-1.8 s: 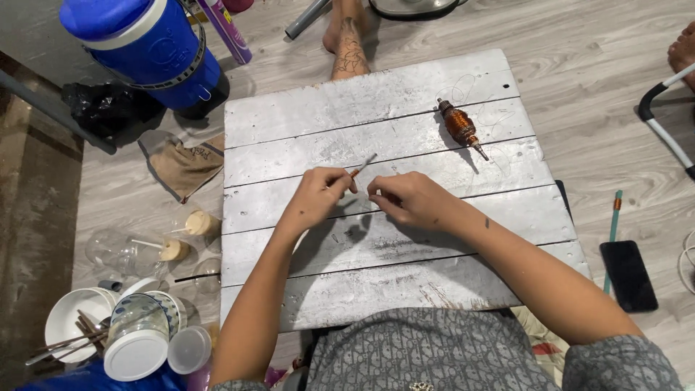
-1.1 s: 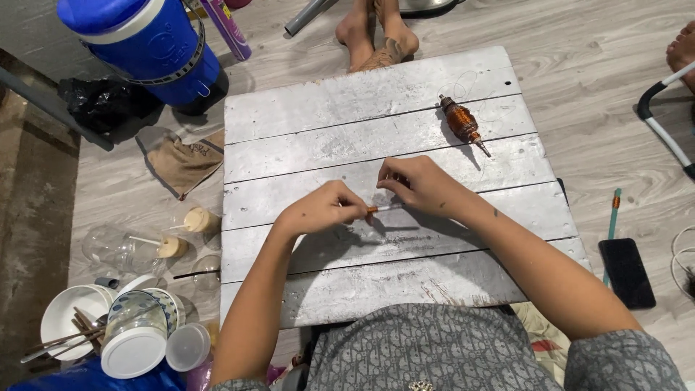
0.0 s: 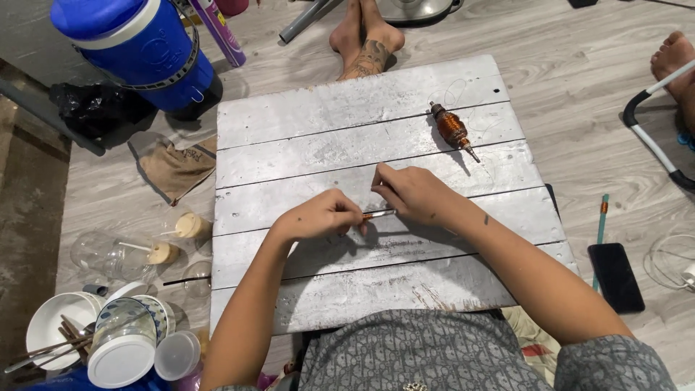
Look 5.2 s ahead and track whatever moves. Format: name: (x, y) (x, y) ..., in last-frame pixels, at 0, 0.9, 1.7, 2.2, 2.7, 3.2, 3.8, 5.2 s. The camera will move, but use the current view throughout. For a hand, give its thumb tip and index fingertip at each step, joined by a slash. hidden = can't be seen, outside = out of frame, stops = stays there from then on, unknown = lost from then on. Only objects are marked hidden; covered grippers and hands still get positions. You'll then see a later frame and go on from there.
thin metal rod wound with copper wire: (369, 215) (357, 180) (369, 226) (364, 220) (353, 179) (351, 176) (355, 181) (375, 226)
left hand: (356, 218)/(364, 234) (346, 190)/(353, 203) (361, 228)/(363, 243) (352, 221)/(357, 240) (342, 187)/(345, 204) (340, 184)/(342, 202) (343, 192)/(349, 209) (363, 226)/(364, 244)
right hand: (379, 187)/(380, 185) (375, 207)/(374, 210) (378, 195)/(382, 198) (374, 198)/(375, 200) (373, 195)/(378, 198) (374, 200)/(377, 201) (379, 199)/(382, 202) (387, 198)/(384, 199)

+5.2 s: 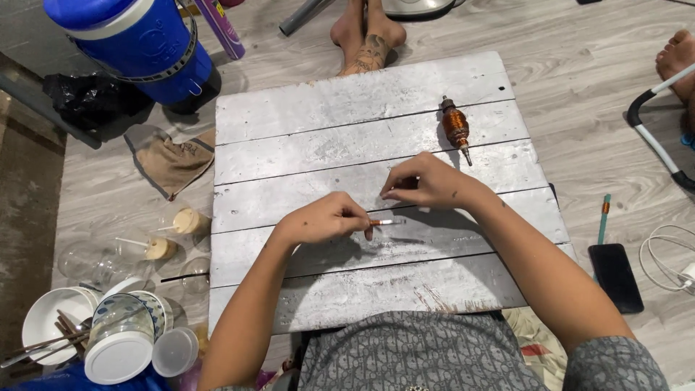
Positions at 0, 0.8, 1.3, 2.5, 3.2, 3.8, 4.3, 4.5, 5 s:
thin metal rod wound with copper wire: (376, 223) (366, 190) (369, 193) (375, 210) (369, 203) (372, 211) (371, 210) (373, 208) (357, 173)
left hand: (364, 223)/(365, 241) (358, 196)/(366, 211) (361, 200)/(370, 212) (366, 215)/(371, 229) (363, 213)/(372, 225) (359, 218)/(369, 228) (359, 213)/(371, 224) (361, 215)/(371, 223) (347, 184)/(357, 192)
right hand: (388, 195)/(385, 196) (391, 201)/(389, 203) (388, 205)/(390, 210) (385, 188)/(381, 187) (384, 195)/(378, 196) (380, 190)/(381, 190) (380, 192)/(375, 190) (380, 186)/(376, 186) (381, 197)/(377, 192)

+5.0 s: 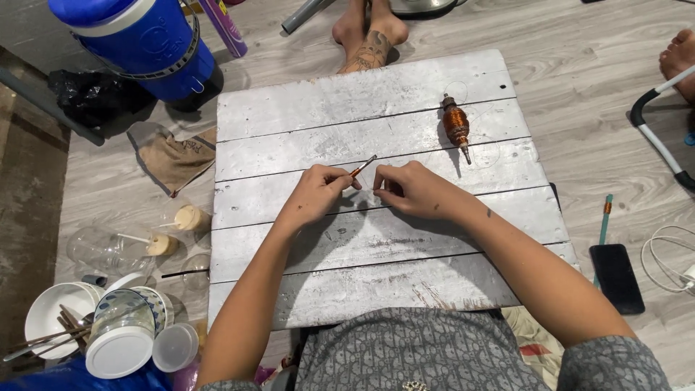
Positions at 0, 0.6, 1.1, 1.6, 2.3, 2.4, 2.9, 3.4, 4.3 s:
thin metal rod wound with copper wire: (357, 171) (364, 192) (375, 215) (361, 182) (357, 173) (361, 186) (356, 171) (367, 213) (356, 176)
left hand: (347, 182)/(357, 190) (357, 201)/(367, 212) (364, 218)/(373, 232) (353, 188)/(361, 203) (348, 181)/(351, 197) (351, 190)/(355, 207) (347, 183)/(355, 195) (354, 215)/(367, 224) (347, 184)/(351, 199)

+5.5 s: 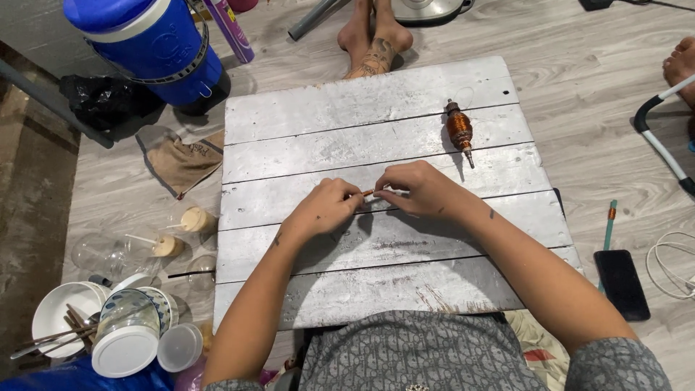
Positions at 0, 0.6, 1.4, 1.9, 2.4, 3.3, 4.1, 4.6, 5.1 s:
thin metal rod wound with copper wire: (368, 192) (376, 198) (362, 182) (376, 199) (368, 191) (380, 211) (365, 207) (360, 172) (378, 207)
left hand: (357, 201)/(361, 214) (366, 204)/(375, 209) (352, 188)/(361, 198) (364, 204)/(376, 208) (357, 199)/(367, 205) (371, 214)/(377, 222) (355, 212)/(366, 219) (351, 181)/(354, 196) (365, 210)/(374, 218)
right hand: (379, 194)/(379, 193) (389, 192)/(390, 190) (382, 194)/(381, 189) (389, 189)/(386, 189) (388, 197)/(382, 195) (386, 185)/(389, 184) (385, 181)/(388, 180) (383, 194)/(385, 192) (384, 182)/(387, 182)

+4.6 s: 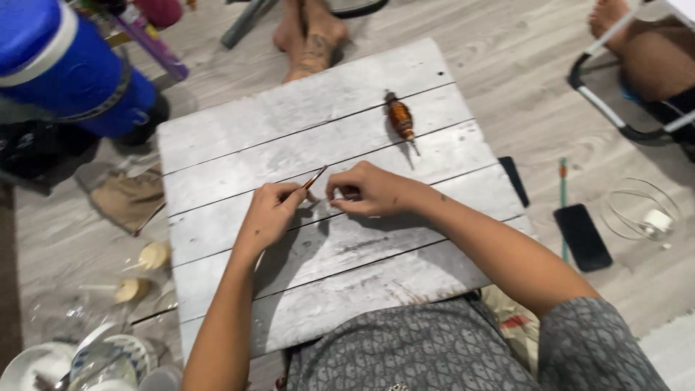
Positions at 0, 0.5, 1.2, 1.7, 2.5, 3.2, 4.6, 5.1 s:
thin metal rod wound with copper wire: (309, 184) (334, 215) (331, 211) (318, 189) (314, 178) (328, 194) (299, 166) (332, 193)
left hand: (301, 194)/(309, 208) (321, 220)/(333, 226) (319, 219)/(334, 216) (313, 193)/(323, 208) (309, 183)/(312, 204) (329, 199)/(321, 214) (299, 171)/(303, 179) (328, 200)/(325, 201)
right hand: (334, 203)/(336, 200) (334, 189)/(336, 189) (337, 190)/(339, 191) (337, 204)/(334, 201) (338, 198)/(343, 197) (339, 182)/(341, 183) (339, 191)/(339, 187) (343, 176)/(343, 175)

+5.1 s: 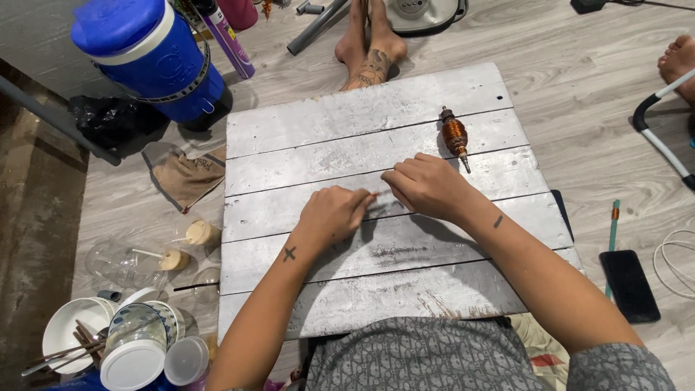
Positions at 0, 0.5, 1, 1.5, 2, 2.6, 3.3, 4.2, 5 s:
thin metal rod wound with copper wire: (375, 194) (350, 165) (355, 169) (349, 167) (355, 172) (357, 176) (362, 182) (372, 206) (365, 187)
left hand: (370, 200)/(366, 201) (349, 171)/(351, 173) (352, 175)/(350, 177) (350, 172)/(351, 172) (351, 176)/(361, 182) (353, 183)/(355, 191) (360, 189)/(365, 194) (364, 215)/(372, 218) (359, 189)/(366, 199)
right hand: (390, 178)/(390, 177) (377, 195)/(367, 184) (379, 188)/(366, 183) (377, 198)/(376, 195) (384, 186)/(384, 189) (379, 204)/(377, 202) (375, 197)/(373, 197) (374, 197)/(379, 197) (385, 203)/(386, 198)

